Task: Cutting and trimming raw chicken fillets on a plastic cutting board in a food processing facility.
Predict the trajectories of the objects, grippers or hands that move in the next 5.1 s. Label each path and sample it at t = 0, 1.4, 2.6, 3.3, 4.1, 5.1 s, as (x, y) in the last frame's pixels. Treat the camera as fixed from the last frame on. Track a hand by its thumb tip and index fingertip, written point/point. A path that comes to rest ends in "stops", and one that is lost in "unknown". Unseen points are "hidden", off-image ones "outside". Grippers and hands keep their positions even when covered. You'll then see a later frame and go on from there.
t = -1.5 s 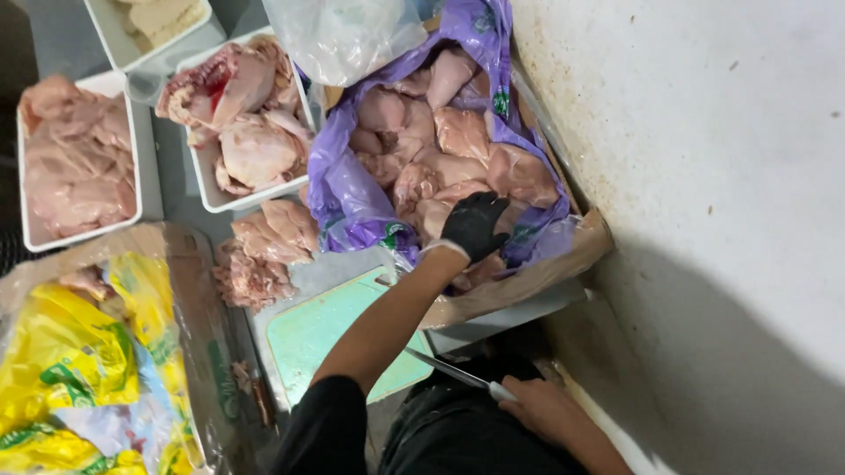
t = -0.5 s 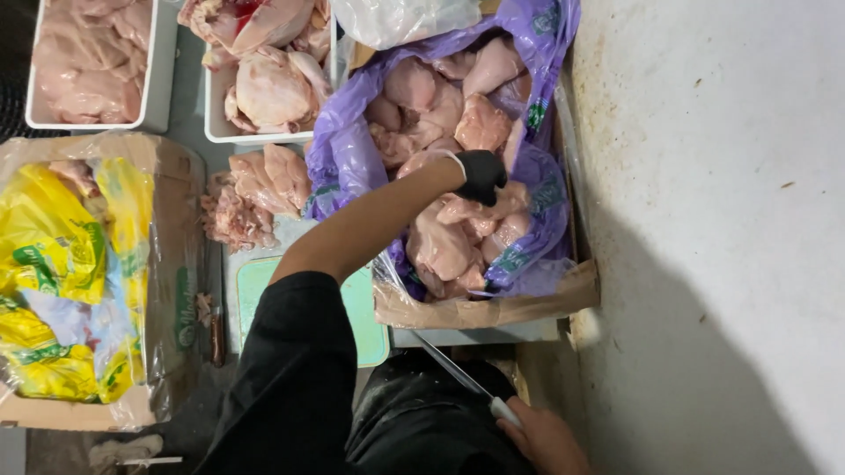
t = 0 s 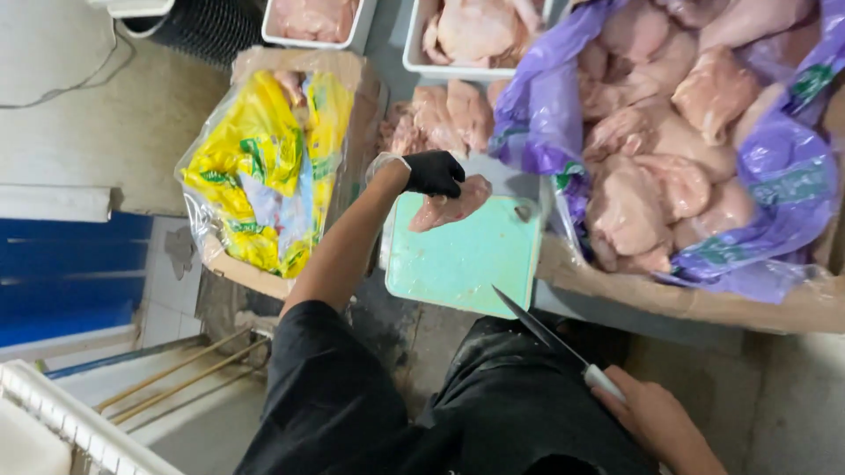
white-handled knife: (576, 360) (481, 284) (507, 310) (474, 279) (459, 274) (474, 318)
large raw chicken breast: (452, 205) (479, 227) (464, 229) stops
left hand: (447, 192)/(441, 179) (472, 233)/(465, 234) (444, 237)/(433, 226) (447, 238)/(447, 249) (448, 241)/(447, 247) (356, 231)/(361, 218)
right hand: (596, 396)/(602, 393) (523, 317)/(487, 284) (528, 335)/(519, 304) (499, 308)/(481, 275) (489, 307)/(463, 275) (492, 344)/(485, 311)

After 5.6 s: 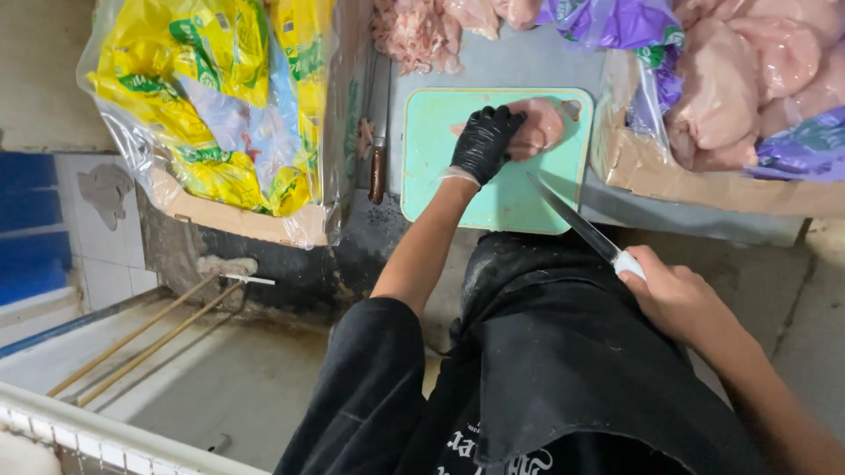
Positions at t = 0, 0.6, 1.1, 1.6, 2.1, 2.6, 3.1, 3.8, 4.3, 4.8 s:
white-handled knife: (602, 245) (586, 224) (533, 190) (499, 196) (563, 261) (543, 214) (543, 280) (566, 236) (525, 225) (501, 210)
large raw chicken breast: (523, 128) (526, 132) (540, 137) (536, 149) (515, 142) (522, 148) (517, 160) (544, 140) (530, 141) (530, 141)
small chicken tenderloin strip: hidden hidden hidden (497, 127) (455, 131) (455, 131) (455, 131) (455, 131) (451, 130) (460, 148)
left hand: (507, 142)/(520, 113) (511, 134)/(501, 125) (525, 128)/(518, 125) (510, 121)/(507, 118) (511, 158)/(514, 138) (514, 153)/(515, 152) (491, 104)/(493, 102) (520, 135)/(520, 102) (439, 149)/(443, 134) (468, 165)/(458, 132)
right hand: (627, 271)/(627, 262) (605, 245)/(604, 257) (538, 209)/(541, 227) (505, 210)/(505, 222) (573, 287)/(569, 294) (550, 231)/(549, 248) (555, 290)/(555, 308) (572, 270)/(571, 282) (539, 257)/(547, 269) (515, 240)/(527, 252)

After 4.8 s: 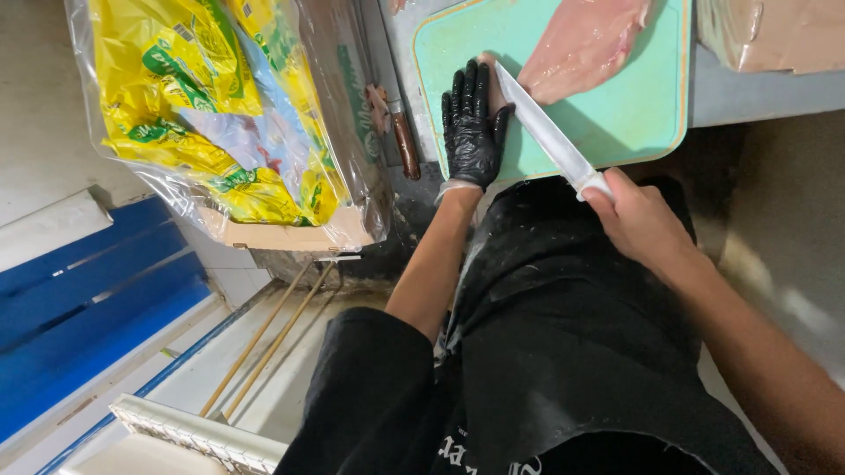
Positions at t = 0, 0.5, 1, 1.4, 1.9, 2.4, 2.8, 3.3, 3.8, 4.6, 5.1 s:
white-handled knife: (564, 154) (546, 142) (546, 149) (556, 173) (586, 219) (685, 131) (677, 138) (665, 119) (648, 131) (618, 123) (608, 152)
large raw chicken breast: (585, 45) (585, 45) (585, 45) (585, 45) (585, 45) (597, 40) (617, 37) (610, 50) (607, 52) (601, 63) (593, 73)
small chicken tenderloin strip: (490, 87) (492, 79) (499, 85) (505, 83) (496, 108) (456, 81) stops
left hand: (507, 105)/(482, 65) (507, 95)/(482, 57) (517, 96)/(483, 58) (516, 98)/(485, 58) (480, 95)/(487, 81) (564, 36)/outside (612, 59)/(633, 2) (611, 70)/(627, 14) (610, 80)/(630, 26) (610, 93)/(628, 39) (607, 104)/(623, 48)
right hand: (591, 192)/(612, 201) (557, 181)/(577, 187) (558, 187)/(579, 190) (574, 211)/(588, 216) (612, 252)/(634, 248) (697, 184)/(688, 193) (692, 180)/(687, 198) (677, 149)/(671, 174) (662, 166)/(662, 180) (629, 156)/(637, 169) (623, 187)/(635, 193)

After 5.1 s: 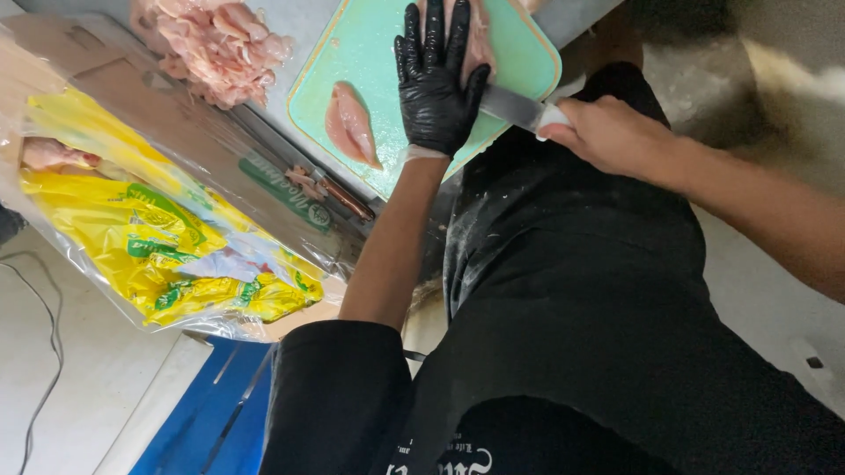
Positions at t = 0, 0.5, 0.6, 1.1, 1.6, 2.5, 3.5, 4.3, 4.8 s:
white-handled knife: (512, 108) (503, 150) (512, 163) (533, 148) (534, 114) (564, 72) (526, 109) (494, 131) (497, 216)
large raw chicken breast: (456, 46) (461, 49) (460, 48) (449, 67) (449, 67) (449, 43) (469, 56) (472, 61) (468, 82)
thin chicken breast slice: hidden hidden hidden (370, 78) (358, 85) (338, 121) stops
left hand: (487, 64)/(464, 10) (501, 68)/(459, 10) (493, 65)/(453, 10) (352, 90)/(353, 93) (347, 98)/(343, 84) (476, 65)/(462, 13) (490, 79)/(483, 30) (502, 87)/(481, 29) (461, 55)/(444, 17)
right hand: (543, 134)/(564, 127) (534, 172)/(551, 172) (543, 188)/(557, 187) (571, 175)/(591, 172) (570, 142)/(594, 147) (603, 113)/(606, 123) (545, 143)/(563, 151) (509, 155)/(534, 162) (533, 232)/(551, 237)

